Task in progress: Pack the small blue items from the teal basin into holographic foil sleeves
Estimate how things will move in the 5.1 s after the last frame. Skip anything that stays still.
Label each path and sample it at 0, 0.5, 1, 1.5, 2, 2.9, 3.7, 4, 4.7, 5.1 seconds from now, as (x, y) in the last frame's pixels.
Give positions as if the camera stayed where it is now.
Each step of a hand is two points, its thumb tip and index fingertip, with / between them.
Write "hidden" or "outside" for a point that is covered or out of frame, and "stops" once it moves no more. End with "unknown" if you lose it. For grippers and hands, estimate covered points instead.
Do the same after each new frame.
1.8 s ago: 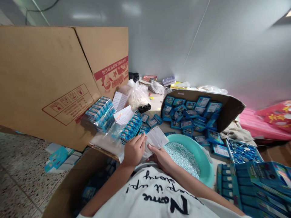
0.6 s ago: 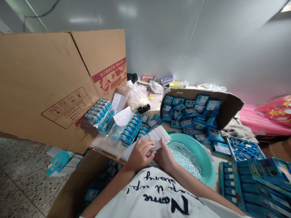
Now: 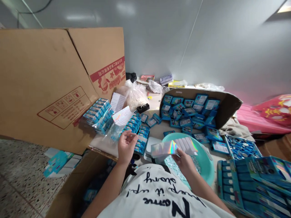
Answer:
holographic sticker sheet: (174, 147) (181, 161) (176, 154) stops
small holographic sticker strip: (135, 136) (126, 138) (120, 143) (122, 144) (125, 137) (126, 138) (127, 140) (127, 135) stops
left hand: (137, 137)/(132, 132) (124, 137)/(115, 129) (122, 150)/(113, 130) (123, 144)/(118, 126) (123, 136)/(124, 141) (125, 135)/(124, 136) (124, 137)/(126, 134) (123, 135)/(126, 134) (124, 133)/(128, 133) (126, 135)/(127, 134)
right hand: (175, 148)/(177, 148) (190, 160)/(207, 159) (122, 147)/(119, 139) (118, 140)/(120, 142) (128, 134)/(130, 136) (131, 139)/(132, 140) (134, 138)/(135, 141) (130, 134)/(132, 137) stops

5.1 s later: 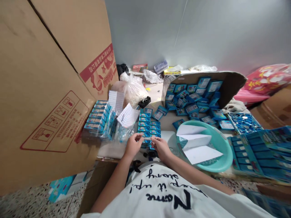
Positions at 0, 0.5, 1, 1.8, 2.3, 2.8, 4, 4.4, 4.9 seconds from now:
holographic sticker sheet: (197, 143) (197, 143) (197, 143) (199, 142) (209, 143) (209, 148) (234, 141) (234, 155) (253, 128)
left hand: (144, 138)/(144, 136) (143, 138)/(143, 136) (143, 138)/(140, 136) (187, 131)/(175, 119) (205, 155)/(210, 155) (206, 152)/(205, 152) (233, 134)/(235, 134) (226, 141)/(215, 143) (223, 131)/(212, 121)

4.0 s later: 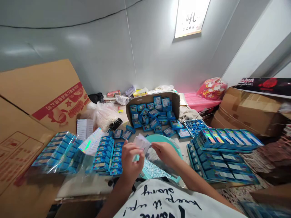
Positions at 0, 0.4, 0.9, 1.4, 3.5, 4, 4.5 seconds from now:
holographic sticker sheet: (145, 154) (145, 168) (152, 141) (148, 148) hidden hidden hidden
small holographic sticker strip: hidden hidden hidden hidden hidden (97, 173) (78, 164)
left hand: (142, 149)/(142, 149) (144, 156)/(142, 158) (134, 148)/(129, 140) (141, 149)/(141, 141) unknown
right hand: (152, 148)/(152, 152) (150, 162)/(153, 165) (157, 141)/(158, 142) (142, 161)/(142, 154) unknown

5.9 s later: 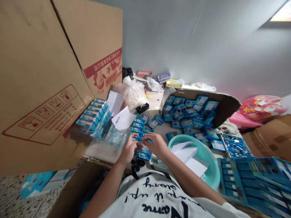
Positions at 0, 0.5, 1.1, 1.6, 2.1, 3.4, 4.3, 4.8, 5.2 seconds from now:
holographic sticker sheet: (190, 157) (190, 157) (190, 157) (190, 157) (190, 157) (190, 157) (209, 161) (201, 148) (208, 156)
left hand: (137, 145)/(138, 135) (136, 143)/(138, 135) (141, 142)/(141, 140) (140, 139)/(140, 139) (138, 138)/(136, 135) (133, 136)/(132, 132) (188, 173)/(196, 176) (193, 151)/(186, 144) (191, 155)/(183, 143)
right hand: (145, 140)/(141, 142) (139, 141)/(139, 143) (147, 135)/(148, 136) (148, 134)/(148, 134) (145, 140)/(145, 141) (145, 141)/(146, 142) unknown

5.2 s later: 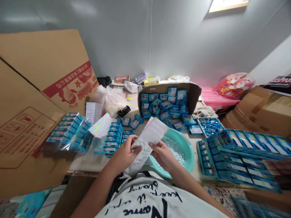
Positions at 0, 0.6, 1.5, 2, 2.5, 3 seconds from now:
holographic sticker sheet: (146, 144) (151, 138) (161, 153) (164, 155) stops
small holographic sticker strip: hidden hidden (124, 145) (124, 148) (127, 147) (127, 150)
left hand: (141, 147)/(139, 138) (146, 151)/(147, 140) (124, 144)/(120, 144) (127, 149)/(123, 147) (131, 152)/(130, 145) (125, 147)/(124, 149)
right hand: (151, 145)/(147, 140) (151, 144)/(152, 142) (160, 146)/(162, 140) (125, 145)/(124, 145) (134, 153)/(127, 134) (126, 153)/(126, 148)

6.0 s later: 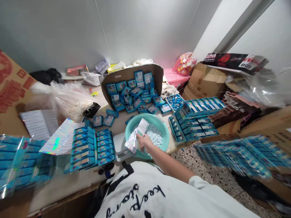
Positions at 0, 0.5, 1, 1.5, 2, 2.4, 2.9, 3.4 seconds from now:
holographic sticker sheet: (137, 135) (134, 135) (132, 136) (135, 142) (138, 143) (133, 149) stops
small holographic sticker strip: hidden hidden hidden hidden hidden hidden (125, 145) (112, 153)
right hand: (136, 135)/(140, 136) (131, 137)/(136, 136) (131, 141)/(135, 137) (137, 151)/(141, 140) (145, 152)/(145, 141) (142, 151)/(138, 137) (132, 148)/(129, 139) (114, 148)/(115, 150)

